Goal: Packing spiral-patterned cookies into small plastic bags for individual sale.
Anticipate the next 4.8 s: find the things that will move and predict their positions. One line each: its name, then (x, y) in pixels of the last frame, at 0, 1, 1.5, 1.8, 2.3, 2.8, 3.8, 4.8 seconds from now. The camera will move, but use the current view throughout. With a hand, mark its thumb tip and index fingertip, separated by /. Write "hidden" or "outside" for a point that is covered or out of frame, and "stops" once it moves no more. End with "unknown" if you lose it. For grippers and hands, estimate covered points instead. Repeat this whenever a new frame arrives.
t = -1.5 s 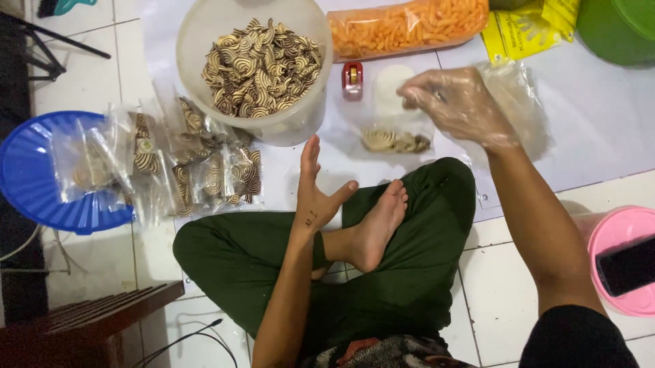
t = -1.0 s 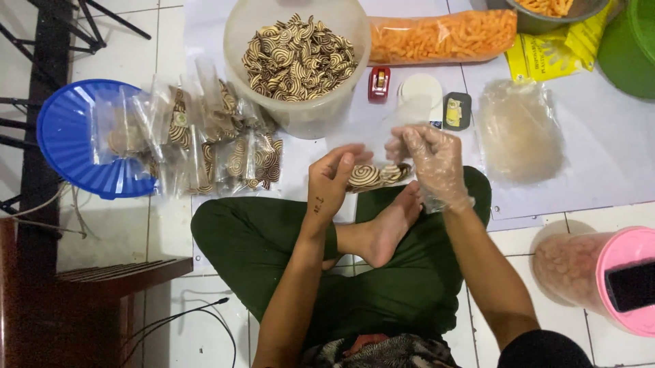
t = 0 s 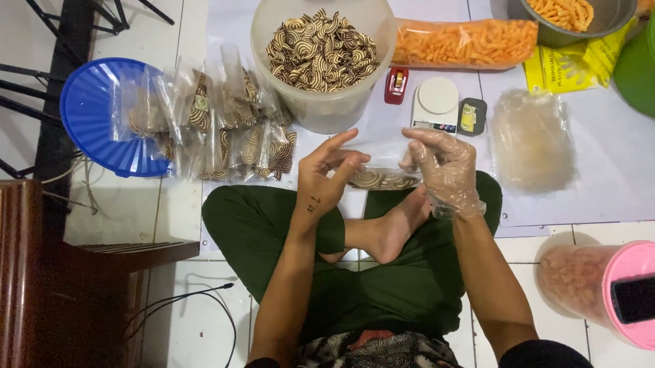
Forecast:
small clear bag of spiral cookies: (383, 173) (371, 165) (378, 162) (372, 162) (371, 163) (371, 157) stops
left hand: (358, 158)/(356, 132) (341, 150)/(346, 139) (341, 164)/(351, 146) (337, 146)/(345, 136) (339, 156)/(347, 142) (334, 142)/(345, 137) (330, 145)/(341, 142) (336, 147)/(339, 140)

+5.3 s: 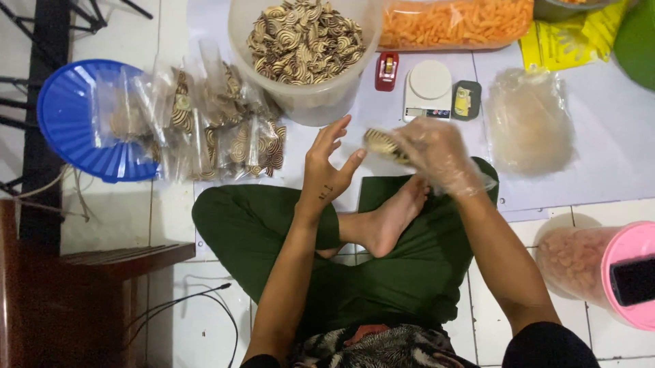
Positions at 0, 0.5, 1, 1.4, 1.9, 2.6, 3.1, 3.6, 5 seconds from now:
small clear bag of spiral cookies: (389, 146) (453, 125) (449, 123) (447, 125) (437, 133) (395, 157) (368, 180) (336, 175) hidden
left hand: (362, 149)/(350, 117) (372, 85)/(368, 86) (370, 87)/(372, 93) (373, 99)/(374, 103) (378, 127)/(377, 128) (386, 143)/(382, 133) (366, 155)/(362, 154) (332, 165)/(332, 163) (59, 99)/(41, 100)
right hand: (394, 135)/(394, 134) (457, 130)/(455, 127) (451, 132)/(451, 128) (449, 133)/(448, 129) (439, 135)/(440, 134) (387, 158)/(385, 148) (376, 170)/(374, 167) (351, 166)/(345, 148) (508, 106)/(517, 97)

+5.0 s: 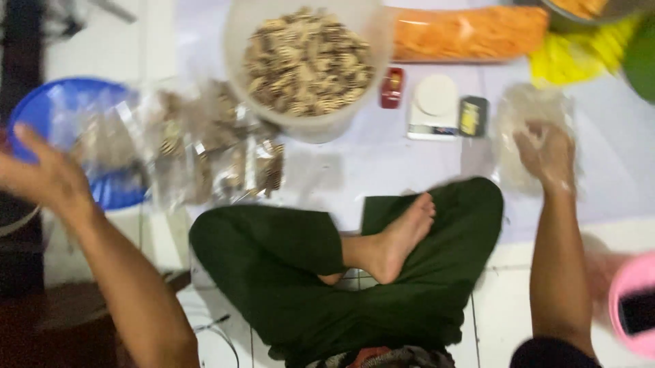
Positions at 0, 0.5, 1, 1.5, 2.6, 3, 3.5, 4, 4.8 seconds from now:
empty clear plastic bag: hidden (531, 145) (572, 158) (490, 180) (449, 284) (391, 279) (343, 236) (346, 212) (370, 244)
left hand: (22, 127)/(1, 128) (385, 179)/(397, 171) (477, 193)/(456, 140) (482, 180)/(464, 185) (428, 298)/(395, 268) (403, 301)/(384, 272) (333, 265)/(330, 256) (327, 231)/(327, 212) (375, 245)/(366, 218)
right hand: (522, 137)/(531, 127) (520, 156)/(539, 148) (562, 155)/(546, 160) (542, 190)/(525, 194) (470, 243)/(494, 283) (399, 278)/(401, 273) (377, 227)/(371, 209) (374, 223)/(368, 198) (361, 226)/(357, 195)

